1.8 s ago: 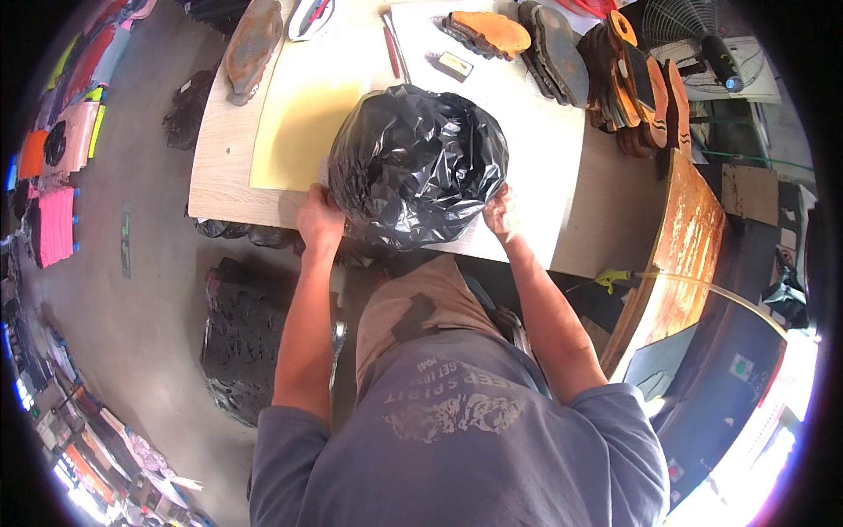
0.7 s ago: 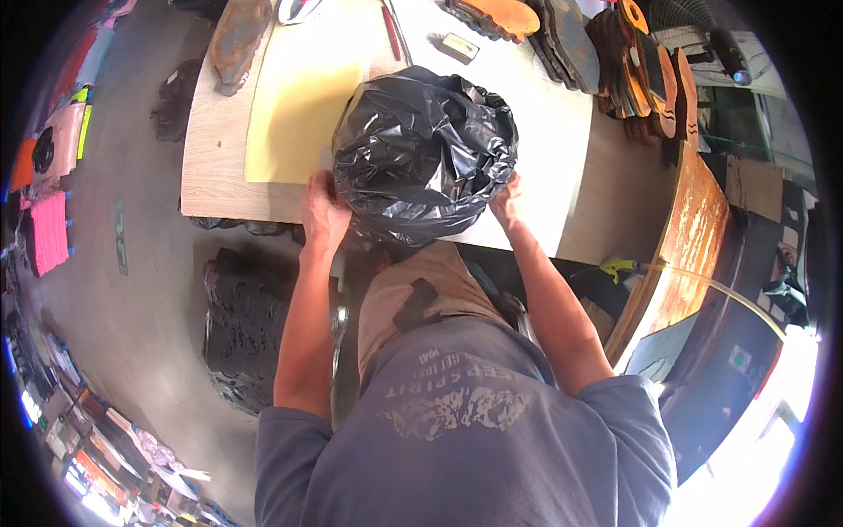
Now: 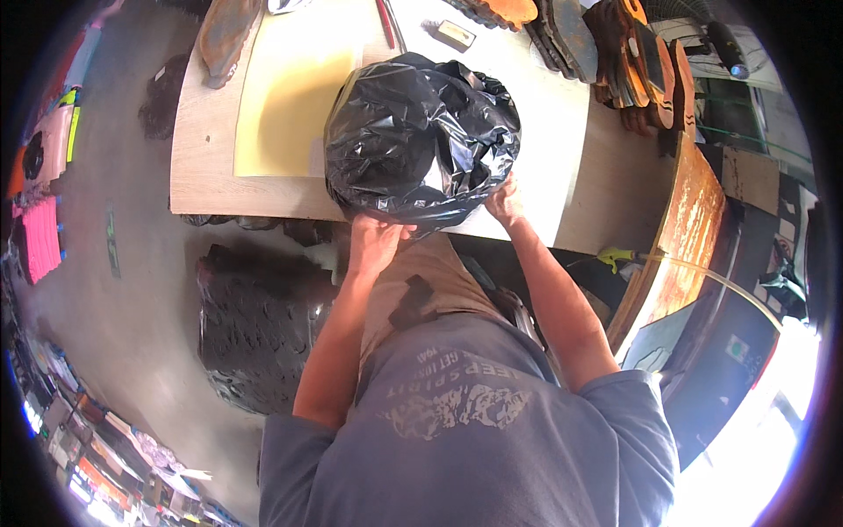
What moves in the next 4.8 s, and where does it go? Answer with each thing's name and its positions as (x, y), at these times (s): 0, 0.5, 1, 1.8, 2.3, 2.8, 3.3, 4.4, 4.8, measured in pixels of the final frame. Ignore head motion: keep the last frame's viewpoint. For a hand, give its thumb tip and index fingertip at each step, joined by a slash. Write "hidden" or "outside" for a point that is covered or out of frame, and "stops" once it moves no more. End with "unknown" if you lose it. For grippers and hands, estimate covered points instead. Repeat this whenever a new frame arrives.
left hand: (402, 219)/(400, 216) (409, 240)/(398, 251) (412, 235)/(409, 246) (402, 234)/(397, 244) (388, 230)/(393, 262) (381, 241)/(383, 260) (387, 246)/(387, 251) (333, 211)/(339, 211) (318, 140)/(324, 134)
right hand: (478, 188)/(483, 169) (480, 186)/(484, 171) (486, 171)/(483, 174) (464, 46)/(465, 56) (446, 45)/(452, 55) (454, 36)/(461, 43) (447, 33)/(454, 38) (521, 121)/(500, 138) (497, 139)/(484, 139)

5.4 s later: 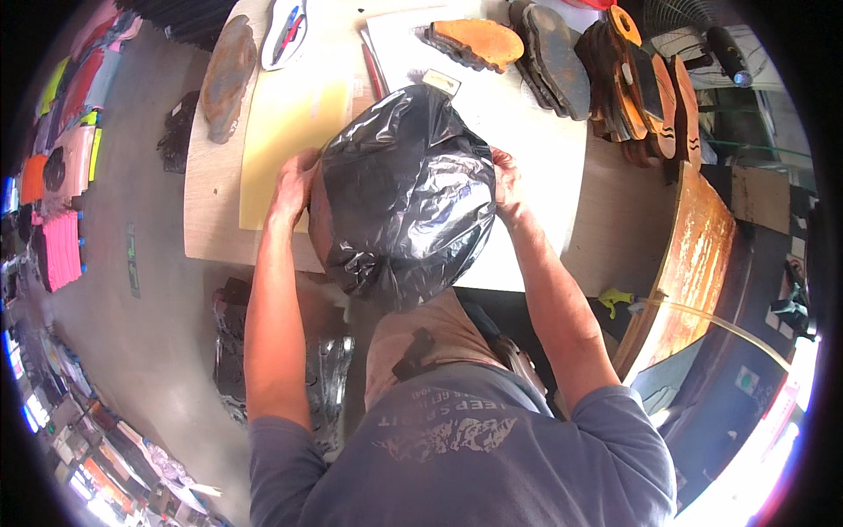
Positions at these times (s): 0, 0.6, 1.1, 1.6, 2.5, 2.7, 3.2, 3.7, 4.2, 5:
left hand: (319, 156)/(326, 158) (312, 144)/(323, 142) (325, 159)/(322, 149) (334, 235)/(326, 222) (375, 279)/(370, 294) (373, 280)/(370, 280) (310, 185)/(319, 195) (311, 193)/(317, 198) (313, 167)/(309, 176) (331, 168)/(331, 169)
right hand: (478, 154)/(467, 155) (474, 154)/(466, 166) (475, 159)/(469, 166) (479, 186)/(479, 190) (478, 191)/(476, 186) (488, 189)/(481, 189) (478, 182)/(478, 169) (488, 176)/(481, 169) (502, 184)/(489, 169) (496, 174)/(486, 183)

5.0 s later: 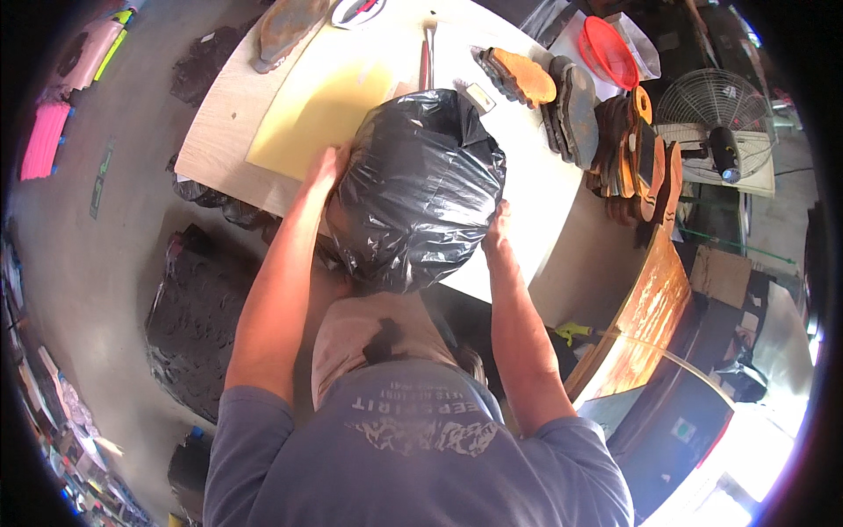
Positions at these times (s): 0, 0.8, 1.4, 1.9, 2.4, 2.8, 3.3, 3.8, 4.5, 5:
black plastic bag: (418, 190) (424, 193) (430, 202) (435, 200) (423, 203) (424, 206) (470, 139) (427, 186) (427, 189) (413, 193)
stack of black rubber soles: hidden hidden hidden hidden hidden hidden hidden (424, 180) (432, 191) (427, 197)
left hand: (350, 138)/(346, 141) (352, 136)/(353, 150) (355, 148)/(363, 158) (351, 151)/(370, 162) (349, 158)/(371, 166) (351, 163)/(368, 169) (358, 90)/(374, 92) (406, 210)/(414, 202) (440, 226)/(451, 175) (438, 230)/(450, 180)
right hand: (491, 195)/(480, 201) (494, 195)/(476, 192) (481, 208)/(467, 206) (480, 205)/(469, 202) (470, 209)/(462, 205) (465, 219)/(459, 215) (513, 164)/(523, 151) (469, 250)/(469, 229) (488, 246)/(482, 226) (452, 110)/(450, 102)

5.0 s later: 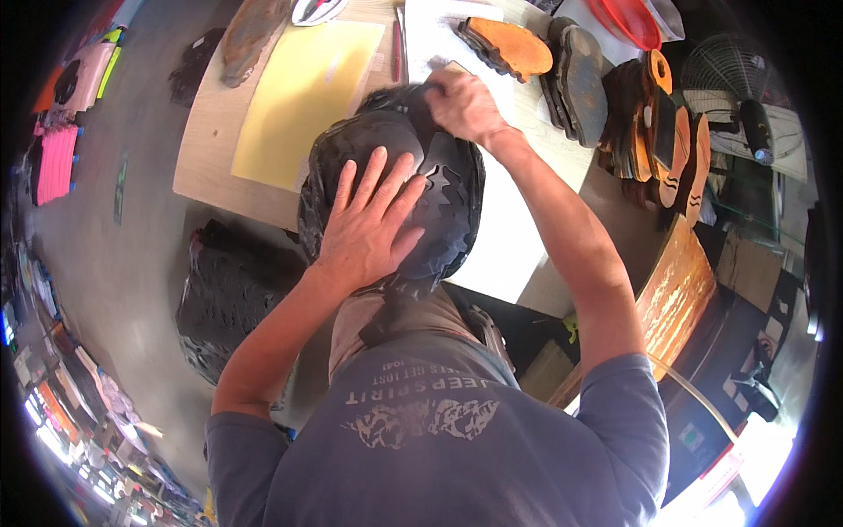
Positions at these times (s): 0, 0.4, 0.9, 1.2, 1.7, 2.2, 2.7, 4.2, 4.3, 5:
black plastic bag: (393, 191) (405, 185) (399, 181) (397, 186) (379, 212) (348, 337) (358, 250) (344, 341) (342, 349) (378, 295)
stack of black rubber soles: (402, 198) (425, 225) (407, 256) (407, 256) hidden hidden hidden hidden hidden hidden
left hand: (414, 232)/(420, 180) (418, 234)/(419, 188) (376, 238)/(363, 212) (353, 262)/(333, 249) (387, 302)/(385, 293) (213, 291)/(245, 248) (483, 272)/(415, 189) (450, 247)/(452, 200) (453, 233)/(458, 176) (419, 244)/(426, 246)
right hand: (425, 97)/(425, 87) (496, 182)/(491, 131) (393, 194)/(401, 181) (384, 195)/(395, 184) (390, 187)/(396, 178) (375, 336)/(388, 268) (490, 196)/(444, 182) (300, 300)/(236, 274) (305, 318)/(230, 282) (421, 176)/(381, 176)

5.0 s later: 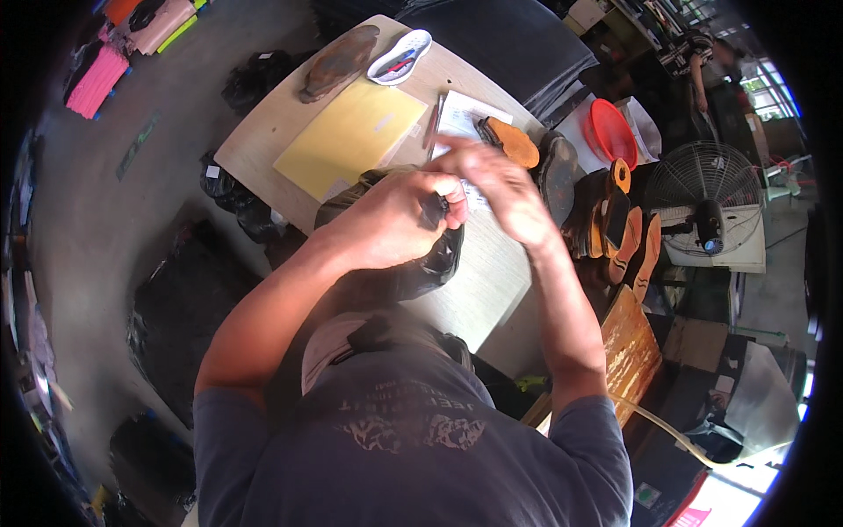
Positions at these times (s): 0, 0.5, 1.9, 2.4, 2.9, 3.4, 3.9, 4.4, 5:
black plastic bag: (402, 250) (385, 240) (386, 236) (358, 225) (379, 234) (345, 157) (342, 144) stops
left hand: (441, 220)/(447, 219) (428, 179)/(429, 167) (351, 276)/(355, 291) (433, 177)/(436, 171) (326, 255)/(334, 258) (297, 179)/(325, 177) (285, 174)/(309, 176) (280, 258)/(299, 258) (444, 344)/(441, 344)
right hand: (469, 157)/(435, 169) (426, 143)/(405, 161) (463, 151)/(460, 147) (429, 232)/(434, 181) (413, 162)/(412, 205) (372, 39)/(372, 82) (344, 63)/(348, 75) (337, 123)/(393, 76) (472, 427)/(475, 422)

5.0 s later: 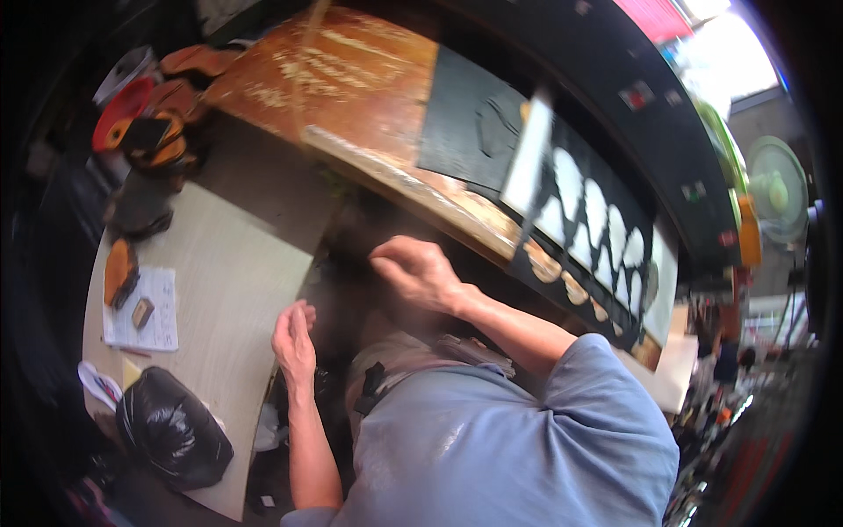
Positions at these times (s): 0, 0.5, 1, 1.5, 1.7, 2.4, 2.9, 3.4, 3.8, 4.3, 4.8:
black rubber sheet with cut-outs: (593, 211) (593, 211) (584, 204) (595, 212) (588, 213) (602, 232) (649, 220) (694, 250) (681, 296) (595, 253) (586, 228)
sole-shaped metal cutting die: (651, 286) (651, 286) (651, 286) (651, 286) (651, 286) (651, 301) (664, 300) stops
left hand: (296, 308)/(303, 303) (509, 209)/(505, 198) (534, 146)/(521, 155) (546, 151)/(538, 164) (534, 166)/(528, 180) (554, 168)/(545, 178) (622, 284)/(625, 284) (602, 201)/(595, 208) (621, 211)/(619, 215) (555, 226)/(539, 216) (559, 150)/(546, 122)
right hand: (377, 266)/(374, 259) (624, 240)/(630, 236) (594, 222)/(606, 214) (609, 228)/(617, 225) (630, 253)/(645, 250) (643, 295)/(656, 288) (626, 247)/(622, 249) (781, 310)/(786, 301) (749, 395)/(748, 384) (635, 336)/(630, 333) (645, 269)/(654, 265)

